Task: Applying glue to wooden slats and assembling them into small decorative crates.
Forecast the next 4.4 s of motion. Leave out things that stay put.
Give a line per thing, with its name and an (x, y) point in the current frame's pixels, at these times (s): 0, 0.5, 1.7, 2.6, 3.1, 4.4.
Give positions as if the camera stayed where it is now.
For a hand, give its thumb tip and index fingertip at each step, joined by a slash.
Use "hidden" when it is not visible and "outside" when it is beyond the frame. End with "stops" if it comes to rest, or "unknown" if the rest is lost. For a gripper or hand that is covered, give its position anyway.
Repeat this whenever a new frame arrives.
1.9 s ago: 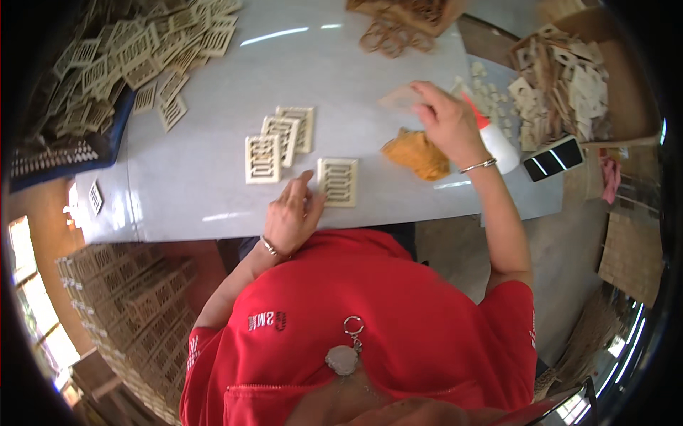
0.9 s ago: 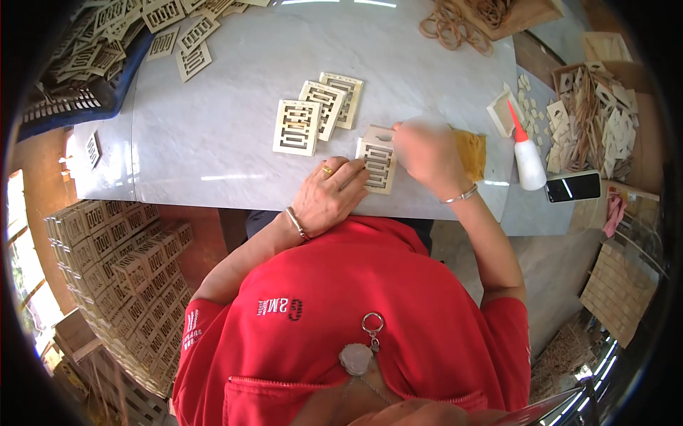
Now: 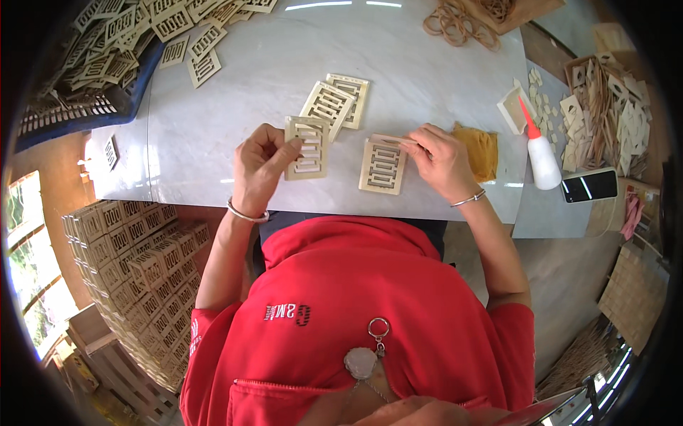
slotted wooden panel: (306, 148) (350, 159) (364, 162) (365, 175) stops
slotted wooden panel: (328, 109) (328, 109) (328, 109) (376, 105) (443, 167) (412, 173)
left hand: (298, 140)/(287, 150) (344, 155)/(328, 162) (369, 168)/(359, 155) (360, 145)/(365, 68) (384, 140)/(362, 115) (381, 133)/(363, 116)
right hand: (404, 144)/(414, 145) (404, 144)/(409, 143) (400, 150)/(404, 149) (424, 185)/(428, 165) (439, 186)/(435, 190) (402, 201)/(414, 187)

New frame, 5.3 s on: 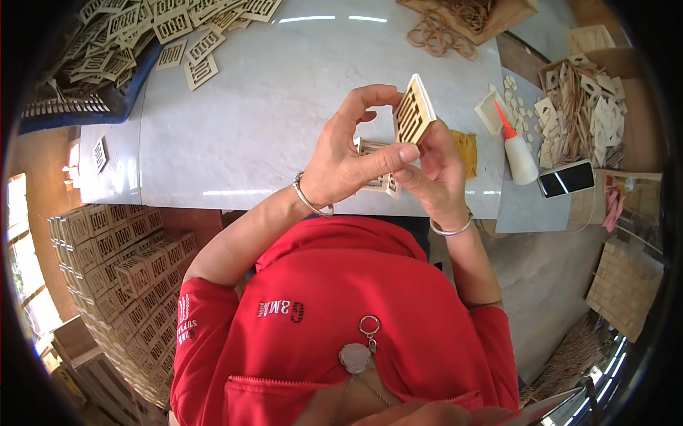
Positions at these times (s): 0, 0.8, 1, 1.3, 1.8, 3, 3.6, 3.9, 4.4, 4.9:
slotted wooden panel: (356, 146) (356, 152) (356, 152) (357, 152) (356, 160) (356, 152) hidden hidden hidden hidden
slotted wooden panel: (414, 112) (382, 168) (382, 168) (381, 169) (384, 164) (380, 169) hidden hidden hidden hidden
small wooden lattice crate: hidden hidden hidden hidden hidden hidden (378, 170) (375, 184) (374, 195) (373, 166)
left hand: (410, 157)/(391, 92) (355, 166)/(351, 154) (356, 168)/(351, 154) (357, 169)/(351, 155) (356, 168)/(349, 156) (353, 166)/(351, 156) (354, 170)/(348, 159) (350, 184)/(348, 173) (347, 194)/(346, 194) (339, 137)/(336, 135)
right hand: (395, 175)/(411, 106) (401, 198)/(392, 150) (400, 197)/(389, 148) (400, 200)/(390, 148) (399, 198)/(416, 142) (389, 199)/(402, 144) (402, 173)/(400, 158) (397, 189)/(393, 175) (400, 196)/(391, 191) (409, 149)/(401, 152)

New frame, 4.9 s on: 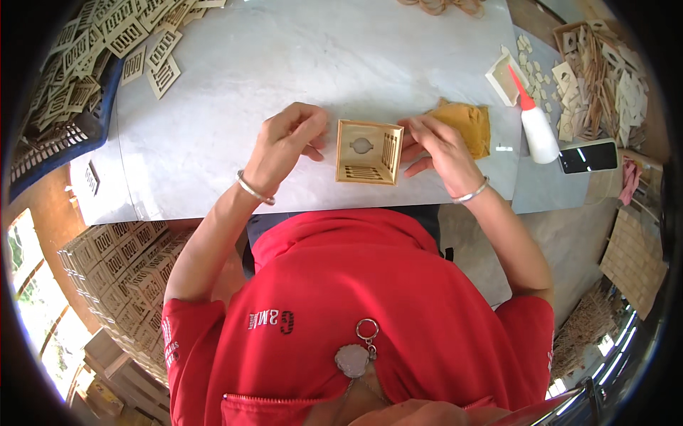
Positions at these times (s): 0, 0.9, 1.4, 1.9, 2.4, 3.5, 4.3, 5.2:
square wooden base with a hole: (361, 145) (365, 135) (359, 130) (359, 130) hidden (360, 127) stops
small wooden lattice crate: (368, 152) (376, 142) (365, 134) stops
tan rubber band: hidden hidden hidden outside (401, 85) hidden hidden hidden
tan rubber band: hidden hidden hidden hidden hidden hidden (423, 3) (365, 96)
left hand: (324, 126)/(322, 121) (338, 165)/(340, 102) (311, 163)/(300, 97) (290, 128)/(285, 101) (372, 101)/(378, 85) (326, 137)/(328, 131) (306, 136)/(309, 121) (333, 163)/(316, 129)
right hand: (409, 130)/(401, 132) (394, 164)/(400, 111) (433, 46)/(434, 32) (447, 1)/outside (415, 93)/(424, 97) (394, 147)/(395, 134) (409, 19)/(411, 12) (406, 170)/(425, 135)

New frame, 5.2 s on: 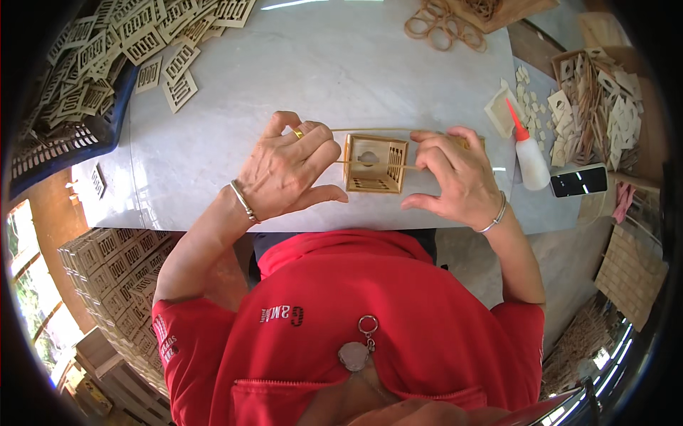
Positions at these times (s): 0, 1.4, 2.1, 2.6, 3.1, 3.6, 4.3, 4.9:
small wooden lattice crate: (376, 164) (374, 164) (373, 170) (373, 171) (371, 172) (366, 167) (369, 155) (344, 181)
tan rubber band: hidden hidden hidden hidden hidden hidden (370, 125) (335, 153)
tan rubber band: (374, 130) hidden hidden hidden hidden hidden (369, 182) (350, 213)
left hand: (342, 189)/(328, 158) (348, 183)/(340, 173) (352, 137)/(340, 132) (342, 196)/(339, 133) (340, 190)/(342, 134) (340, 185)/(337, 130) (340, 174)/(336, 161) (330, 188)/(317, 148)
right hand: (407, 198)/(426, 167) (398, 190)/(406, 177) (397, 139)/(397, 142) (399, 188)/(403, 134) (394, 188)/(394, 138) (392, 183)/(388, 130) (396, 179)/(383, 160) (376, 204)/(373, 180)

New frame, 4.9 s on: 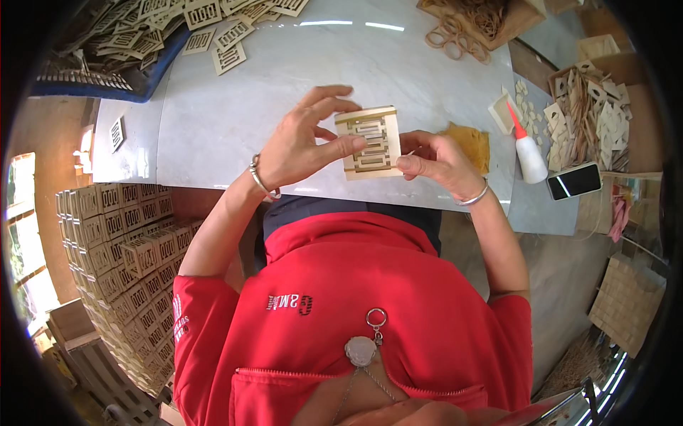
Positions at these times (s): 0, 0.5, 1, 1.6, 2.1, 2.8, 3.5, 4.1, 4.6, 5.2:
small wooden lattice crate: (369, 142) (313, 138) (112, 271) (118, 267) stops
tan rubber band: (366, 114) (296, 114) hidden hidden hidden hidden hidden hidden hidden hidden
white glue bottle with red nozzle: (529, 154) (529, 154) (529, 154) (529, 154) (529, 154) (525, 152) (566, 164) (521, 106) (523, 102) (499, 88)
slotted wooden panel: (233, 34) (233, 34) (233, 34) (233, 34) (233, 34) (240, 39) (242, 63) (361, 125) (378, 135) (376, 130)
left hand: (360, 136)/(351, 108) (294, 142)/(286, 125) (116, 278)/(113, 284) (123, 270)/(119, 277) (116, 268)/(107, 272) (248, 51)/(231, 41) (230, 61)/(237, 65) (346, 115)/(345, 118) (363, 120)/(359, 124) (360, 114)/(359, 121)
right hand: (398, 158)/(392, 151) (420, 172)/(416, 124) (483, 135)/(489, 135) (488, 140)/(489, 137) (497, 139)/(497, 135) (524, 162)/(538, 149) (578, 175)/(579, 170) (527, 113)/(525, 97) (530, 109)/(532, 90) (535, 103)/(535, 67)

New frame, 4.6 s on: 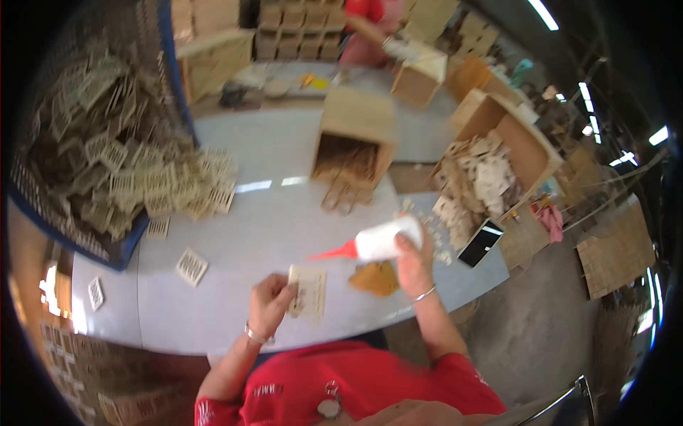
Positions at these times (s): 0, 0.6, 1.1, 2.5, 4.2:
white glue bottle with red nozzle: (382, 241) (374, 242) (371, 244) (395, 252) (392, 252)
slotted wooden panel: (306, 292) (298, 291) (295, 289) (289, 282) (245, 275)
slotted wooden panel: (191, 266) (191, 266) (191, 266) (191, 266) (178, 274)
left hand: (293, 285)/(292, 287) (289, 284)/(290, 287) (285, 281)/(288, 285) (270, 273)/(277, 277) (172, 277)/(175, 283)
right hand: (398, 235)/(403, 214) (388, 239)/(391, 205) (382, 247)/(392, 201) (412, 249)/(408, 217) (411, 244)/(398, 225)

